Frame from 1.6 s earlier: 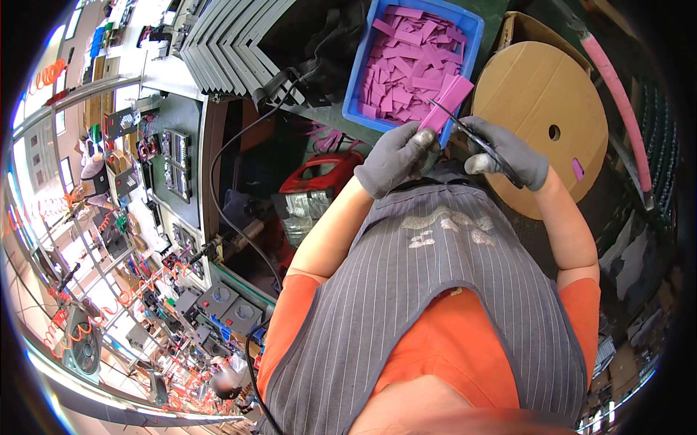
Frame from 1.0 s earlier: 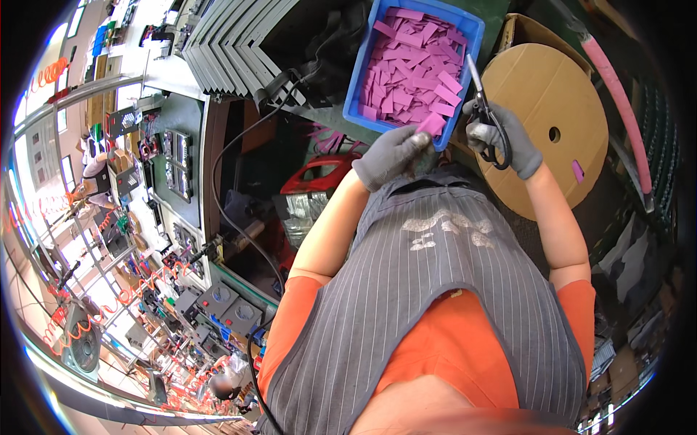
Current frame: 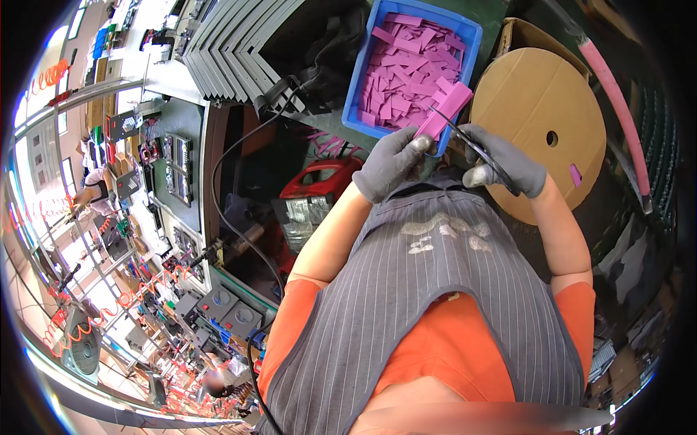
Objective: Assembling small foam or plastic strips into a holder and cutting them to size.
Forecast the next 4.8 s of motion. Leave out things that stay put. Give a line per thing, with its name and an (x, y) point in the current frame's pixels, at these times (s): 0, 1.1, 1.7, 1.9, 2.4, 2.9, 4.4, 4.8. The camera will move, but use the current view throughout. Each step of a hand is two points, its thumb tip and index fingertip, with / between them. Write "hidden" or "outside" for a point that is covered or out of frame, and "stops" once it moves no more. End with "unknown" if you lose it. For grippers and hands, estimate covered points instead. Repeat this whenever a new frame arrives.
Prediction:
black-handled scissors: (477, 150) (476, 111) (482, 78) (466, 99) (486, 72) (481, 146) (477, 139) (495, 114)
bundle of long pink strips: (441, 115) (437, 139) (438, 132) (438, 134) (440, 109) (440, 107) (441, 109) (427, 120)
left hand: (429, 137)/(433, 150) (435, 149)/(439, 153) (432, 151)/(438, 161) (435, 154)/(440, 155) (426, 135)/(435, 150) (425, 129)/(432, 145) stops
right hand: (466, 184)/(460, 137) (465, 127)/(459, 106) (468, 97)/(463, 76) (460, 120)/(451, 93) (473, 96)/(464, 62) (478, 185)/(464, 127) (469, 153)/(460, 134) (492, 107)/(477, 114)

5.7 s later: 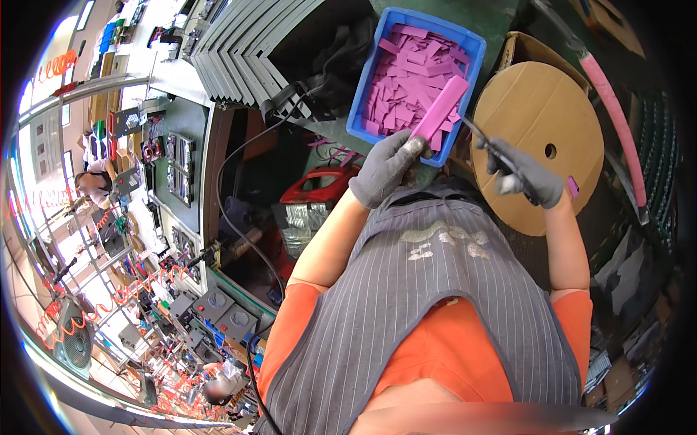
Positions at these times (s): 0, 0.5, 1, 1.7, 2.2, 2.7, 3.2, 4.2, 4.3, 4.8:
black-handled scissors: (500, 159) (479, 152) (486, 129) (504, 87) (481, 150) (472, 141) (476, 123) (477, 152) stops
bundle of long pink strips: (438, 111) (446, 120) (428, 129) (446, 115) (445, 112) (431, 119) (447, 151) (445, 117) stops
left hand: (422, 139)/(429, 155) (431, 144)/(434, 160) (424, 139)/(428, 153) (431, 141)/(436, 155) (428, 135)/(433, 149) (425, 130)/(429, 145) (447, 159)/(449, 168) (431, 138)/(435, 154) stops
right hand: (500, 175)/(483, 140) (470, 180)/(460, 139) (477, 132)/(473, 137) (494, 108)/(483, 76) (481, 189)/(463, 134) (466, 149)/(461, 145) (465, 150)/(459, 117) (472, 181)/(460, 138) (470, 172)/(458, 137) (467, 174)/(456, 141)

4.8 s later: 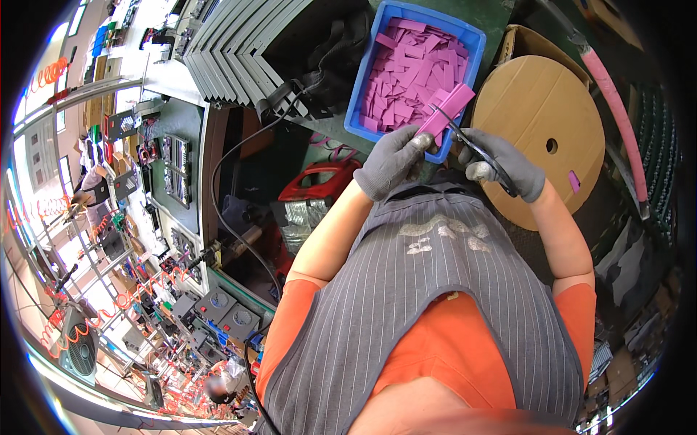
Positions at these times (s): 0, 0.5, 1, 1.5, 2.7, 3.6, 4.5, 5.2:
black-handled scissors: (477, 150) (476, 151) (476, 152) (475, 148) (496, 162) (484, 153) (477, 116) (501, 153)
bundle of long pink strips: (443, 114) (443, 118) (444, 118) (433, 124) (436, 108) (451, 118) (442, 145) (428, 112)
left hand: (431, 136)/(434, 150) (429, 138)/(432, 149) (430, 139)/(434, 151) (427, 135)/(431, 150) (422, 134)/(428, 148) (437, 142)/(440, 155) (438, 154)/(440, 164) (413, 139)/(422, 153)
right hand: (469, 172)/(457, 137) (467, 171)/(457, 139) (468, 174)/(457, 140) (468, 155)/(459, 147) (492, 178)/(479, 140) (470, 182)/(464, 141) (468, 131)/(459, 112) (505, 179)/(485, 128)

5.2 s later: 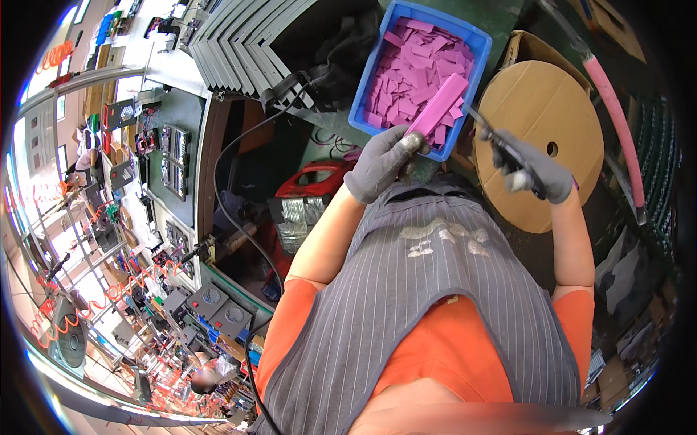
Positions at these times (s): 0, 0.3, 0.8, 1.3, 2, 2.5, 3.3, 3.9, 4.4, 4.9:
black-handled scissors: (504, 151) (485, 150) (481, 147) (492, 112) (514, 123) (479, 154) (478, 119) (510, 137) (483, 153) (481, 144)
bundle of long pink strips: (435, 109) (445, 114) (443, 116) (440, 138) (430, 113) (442, 120) (443, 148) (429, 106) (446, 117) (433, 122)
left hand: (419, 134)/(426, 150) (430, 138)/(435, 154) (431, 136)/(436, 152) (437, 149)/(437, 159) (420, 140)/(425, 152) (429, 144)/(433, 157) (441, 158)/(441, 164) (418, 134)/(423, 147) (431, 141)/(435, 153) (428, 134)/(430, 146)
right hand: (509, 176)/(489, 127) (484, 193)/(465, 134) (472, 165)/(465, 140) (479, 127)/(474, 106) (513, 148)/(494, 107) (471, 191)/(461, 139) (467, 143)/(463, 110) (510, 149)/(491, 119) (473, 184)/(463, 133) (469, 154)/(467, 150)

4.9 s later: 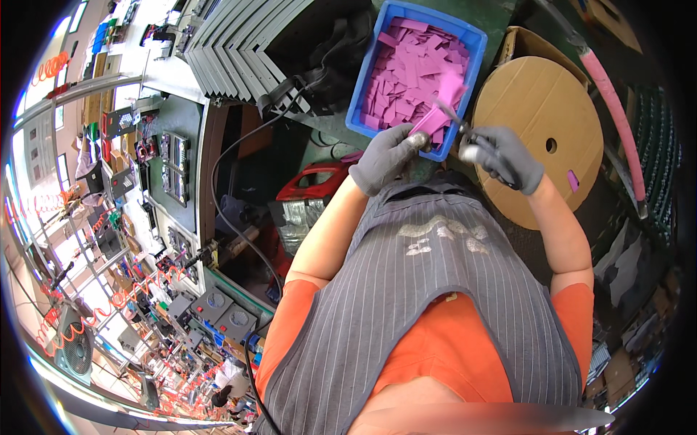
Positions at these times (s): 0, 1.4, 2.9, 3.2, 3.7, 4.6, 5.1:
black-handled scissors: (479, 144) (504, 136) (480, 110) (501, 94) (480, 155) (482, 155) (478, 138)
bundle of long pink strips: (430, 123) (420, 105) (446, 142) (437, 117) (441, 118) (445, 122) (424, 124)
left hand: (426, 135)/(428, 147) (410, 132)/(420, 145) (439, 157)/(443, 161) (425, 148)/(431, 159) (424, 144)/(429, 157) (430, 149)/(434, 159) (422, 138)/(425, 151)
right hand: (467, 153)/(465, 150) (508, 164)/(487, 114) (467, 138)/(462, 103) (488, 122)/(481, 79) (476, 201)/(458, 135) (476, 187)/(461, 137) (475, 146)/(470, 143)

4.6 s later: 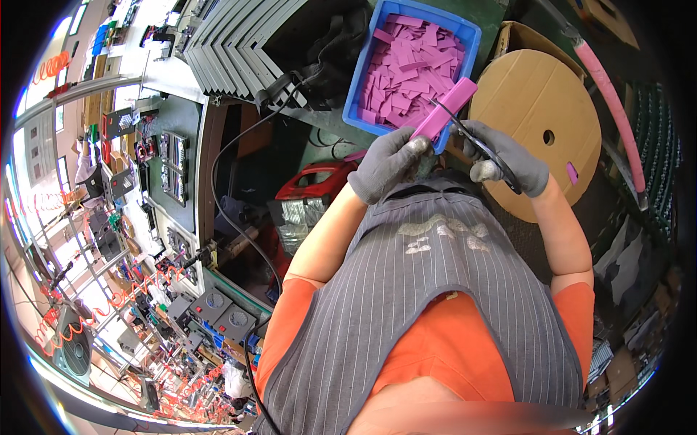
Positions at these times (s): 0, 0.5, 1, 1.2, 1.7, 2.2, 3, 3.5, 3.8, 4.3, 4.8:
black-handled scissors: (479, 145) (475, 129) (480, 103) (495, 87) (470, 150) (468, 147) (510, 128) (456, 106) (453, 91) (494, 79) (471, 139)
bundle of long pink strips: (441, 113) (420, 116) (444, 139) (445, 124) (436, 114) (437, 115) (237, 149) (370, 147) (420, 141) (419, 101) (436, 106)
left hand: (427, 139)/(431, 151) (418, 130)/(422, 143) (437, 153)/(441, 157) (429, 146)/(433, 156) (423, 136)/(428, 150) (425, 137)/(429, 151) (254, 165)/(269, 170) (355, 164)/(366, 163) (418, 155)/(432, 151) (407, 128)/(418, 144) (421, 131)/(428, 148)
right hand: (474, 176)/(458, 128) (472, 137)/(467, 135) (466, 130)/(461, 96) (479, 114)/(474, 77) (470, 194)/(453, 139) (466, 184)/(454, 135) (503, 122)/(495, 127) (450, 138)/(437, 101) (437, 127)/(428, 89) (482, 98)/(472, 69) (470, 180)/(454, 127)

